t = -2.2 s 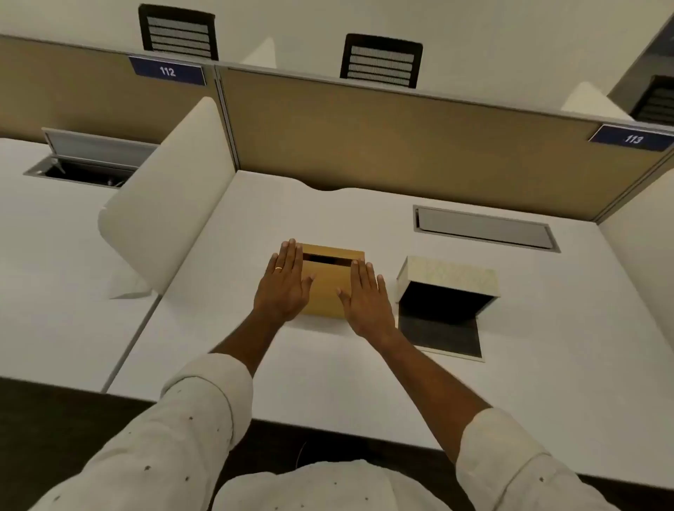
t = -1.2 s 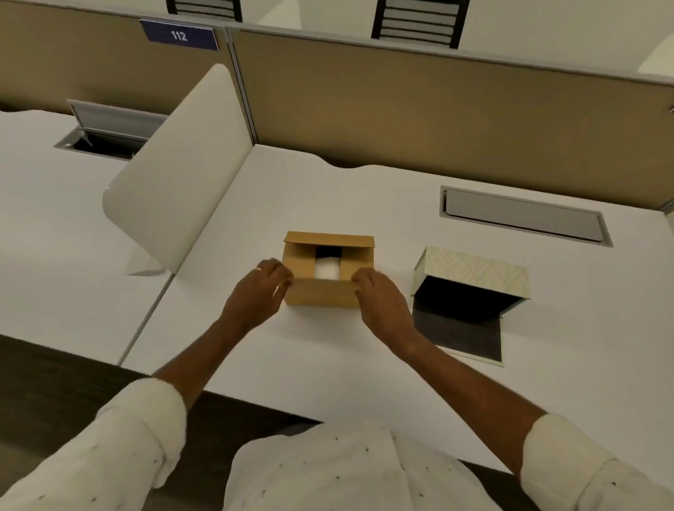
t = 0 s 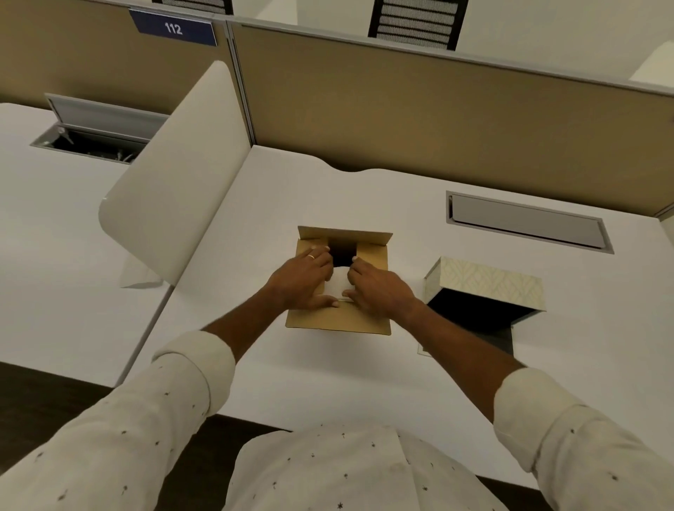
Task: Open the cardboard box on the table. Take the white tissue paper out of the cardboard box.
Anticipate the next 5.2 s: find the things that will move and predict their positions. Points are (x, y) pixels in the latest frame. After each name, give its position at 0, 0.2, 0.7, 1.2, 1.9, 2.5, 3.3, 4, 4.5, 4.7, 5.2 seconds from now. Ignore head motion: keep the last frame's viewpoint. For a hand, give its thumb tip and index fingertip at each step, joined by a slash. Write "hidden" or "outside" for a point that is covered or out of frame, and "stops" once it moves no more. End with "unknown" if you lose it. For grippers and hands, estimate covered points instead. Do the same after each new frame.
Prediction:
stack of white tissue paper: (338, 283) (338, 283) (338, 283) (338, 283) (338, 283) (338, 283) (338, 283) (340, 297) (341, 301) (343, 307) (344, 309)
left hand: (342, 302)/(326, 278) (335, 295)/(314, 263) (292, 280)/(271, 259) (299, 285)/(296, 273) (336, 278)/(334, 233) (331, 240)/(326, 235) (336, 263)/(340, 250) (338, 302)/(330, 280) (337, 309)/(330, 296) (341, 313)/(331, 306) (345, 315)/(337, 305)
right hand: (344, 291)/(351, 278) (349, 280)/(360, 267) (409, 279)/(413, 276) (388, 286)/(392, 281) (369, 267)/(366, 227) (355, 271)/(369, 238) (363, 253)/(361, 242) (342, 292)/(349, 278) (347, 305)/(353, 296) (349, 312)/(352, 303) (348, 312)/(347, 300)

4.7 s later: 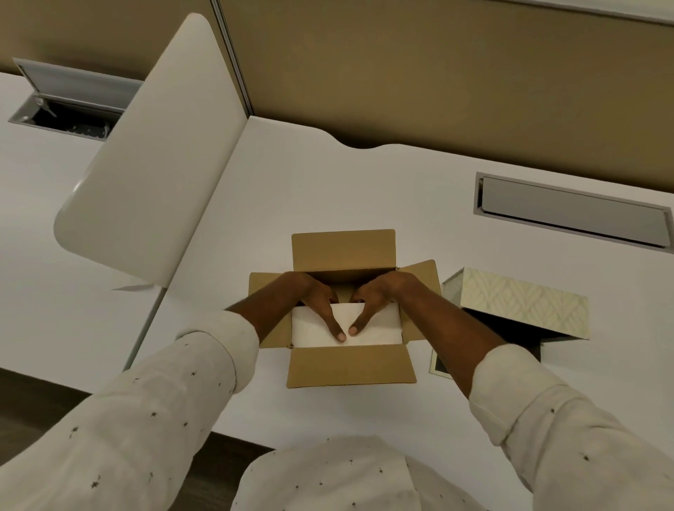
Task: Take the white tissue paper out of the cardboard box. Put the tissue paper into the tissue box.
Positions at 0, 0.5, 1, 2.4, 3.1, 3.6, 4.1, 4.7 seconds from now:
stack of white tissue paper: (347, 325) (347, 329) (343, 336) (335, 292) (344, 315) (350, 337) (497, 403) (513, 362)
left hand: (343, 337)/(334, 319) (347, 341)/(341, 318) (347, 348)/(342, 321) (271, 254)/(297, 239) (298, 303)/(303, 288) (289, 293)/(311, 294) (447, 364)/(442, 346) (481, 339)/(470, 341)
right hand: (352, 333)/(358, 315) (351, 334)/(352, 314) (350, 347)/(346, 328) (343, 301)/(342, 257) (441, 279)/(396, 284) (393, 335)/(402, 316) (542, 403)/(527, 366) (544, 355)/(534, 349)

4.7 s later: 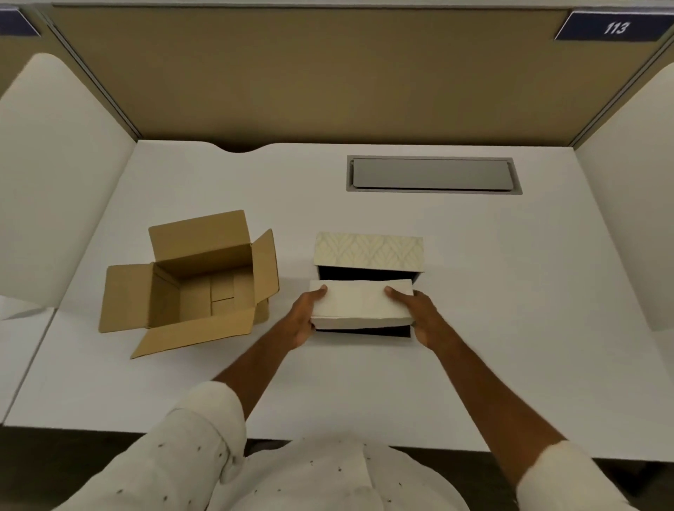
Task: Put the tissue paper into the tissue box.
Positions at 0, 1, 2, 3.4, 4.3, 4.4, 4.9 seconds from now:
left hand: (330, 288)/(332, 295) (317, 290)/(314, 295) (322, 297)/(320, 286) (324, 295)/(321, 296) (325, 289)/(318, 293) (324, 289)/(315, 292) (325, 296)/(318, 291)
right hand: (385, 291)/(388, 291) (404, 291)/(405, 293) (402, 295)/(407, 296) (398, 297)/(400, 295) (399, 293)/(402, 293) stops

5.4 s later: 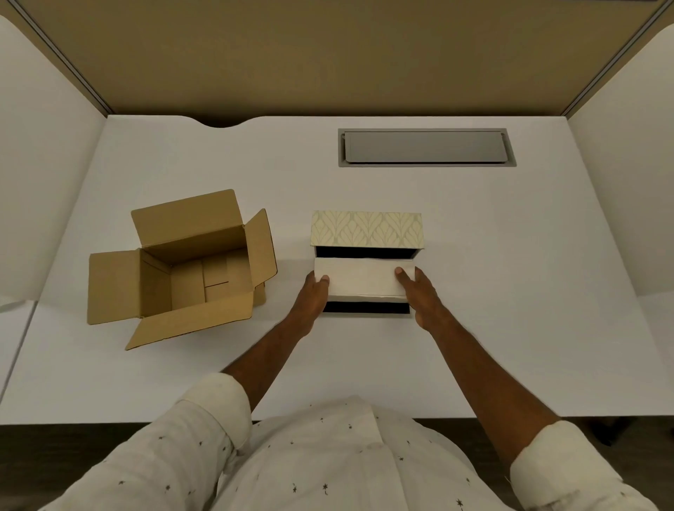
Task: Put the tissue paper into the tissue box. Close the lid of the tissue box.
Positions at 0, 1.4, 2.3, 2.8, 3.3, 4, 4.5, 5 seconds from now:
stack of white tissue paper: (364, 279) (361, 287) (362, 297) (361, 303) stops
cream patterned tissue box: (365, 252) (366, 251) (366, 263) (367, 265) (366, 268) (366, 273) (365, 283) (374, 263)
left hand: (323, 275)/(318, 271) (359, 312)/(361, 278) (366, 317)/(364, 284) (359, 321)/(365, 291) (344, 334)/(352, 308) (336, 340)/(343, 319) (342, 311)/(334, 277) (347, 288)/(336, 257)
right hand: (398, 267)/(407, 267) (411, 233)/(425, 210) (378, 270)/(372, 233) (381, 279)/(371, 240) (376, 308)/(371, 256) (379, 314)/(374, 274) (379, 312)/(376, 282) (405, 293)/(413, 265)

